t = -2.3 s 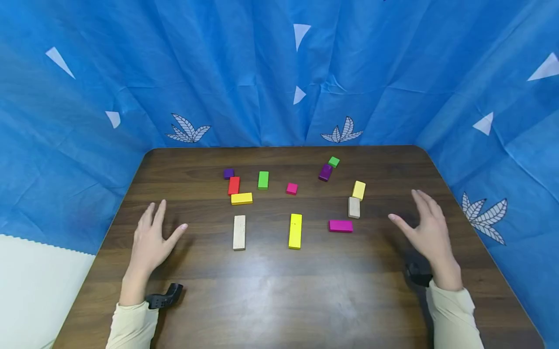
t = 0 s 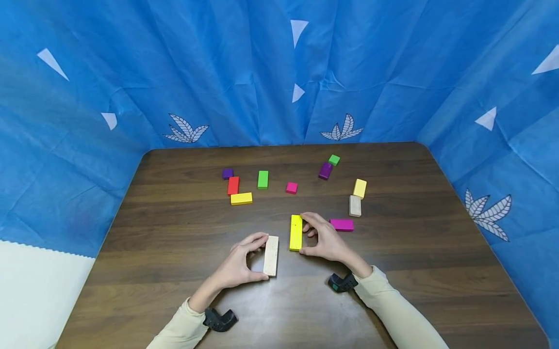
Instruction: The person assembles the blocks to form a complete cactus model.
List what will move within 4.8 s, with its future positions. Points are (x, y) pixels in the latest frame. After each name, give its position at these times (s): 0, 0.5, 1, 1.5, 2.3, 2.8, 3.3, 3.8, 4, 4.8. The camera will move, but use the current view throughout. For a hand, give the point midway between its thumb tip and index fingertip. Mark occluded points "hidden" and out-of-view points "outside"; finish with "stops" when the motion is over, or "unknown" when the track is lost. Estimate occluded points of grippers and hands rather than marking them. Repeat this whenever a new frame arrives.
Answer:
long natural wood block: (272, 256) (286, 272) (290, 275) stops
left hand: (267, 259) (284, 275) (286, 280) (287, 280) (288, 281) (289, 280) (286, 270) (288, 262) stops
right hand: (299, 235) (299, 233) (294, 234) (293, 237) (292, 238) (292, 238) (292, 236) (300, 220) (302, 205) (294, 182)

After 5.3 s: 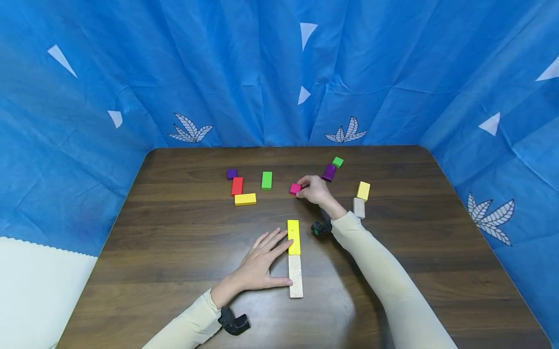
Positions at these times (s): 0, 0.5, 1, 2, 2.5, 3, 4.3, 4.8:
small pink square block: (295, 189) (296, 190) (295, 203) (293, 213) stops
right hand: (297, 190) (298, 191) (298, 203) (295, 215) (295, 216) (295, 216) (354, 214) (356, 227)

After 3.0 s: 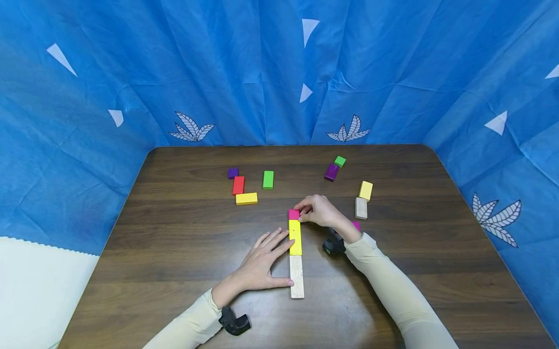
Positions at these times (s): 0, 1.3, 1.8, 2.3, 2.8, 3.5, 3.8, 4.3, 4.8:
magenta rectangular block: (355, 226) (355, 226) (348, 226) (348, 226) (337, 222) (315, 227) stops
right hand: (296, 216) (356, 215) (358, 227) (358, 229) (347, 227) (325, 231) (322, 232) stops

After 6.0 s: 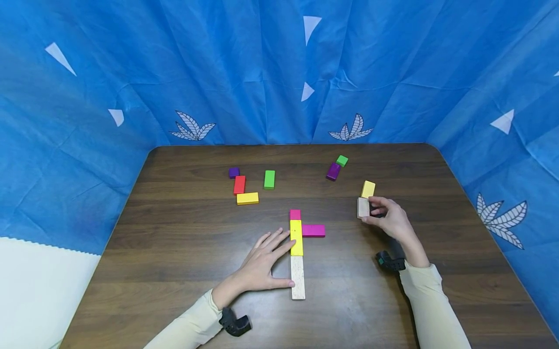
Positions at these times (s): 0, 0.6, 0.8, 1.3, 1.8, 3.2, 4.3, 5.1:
short natural wood block: (363, 207) (362, 207) (361, 207) (359, 207) (358, 208) (353, 205) (325, 214) (320, 214)
right hand: (368, 209) (368, 211) (367, 211) (366, 210) (365, 211) (358, 209) (330, 216) (325, 217)

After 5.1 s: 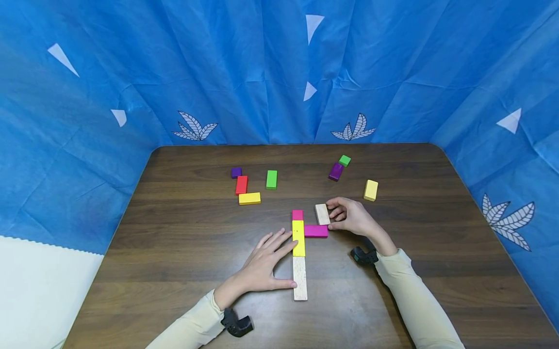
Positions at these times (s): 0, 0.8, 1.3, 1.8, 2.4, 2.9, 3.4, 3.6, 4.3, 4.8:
short pale yellow block: (371, 190) (371, 190) (371, 190) (371, 190) (371, 190) (371, 190) (371, 189) (371, 190) (350, 187) (332, 190)
right hand: (328, 217) (328, 217) (328, 218) (327, 218) (352, 202) (379, 188) (377, 192) (378, 192) (357, 188) (337, 191)

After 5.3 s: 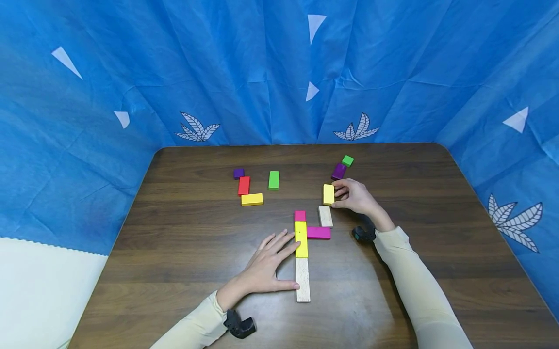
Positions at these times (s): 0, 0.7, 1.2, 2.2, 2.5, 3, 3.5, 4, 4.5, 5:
right hand: (333, 196) (331, 196) (330, 195) (329, 195) (330, 194) (331, 207) (324, 222) stops

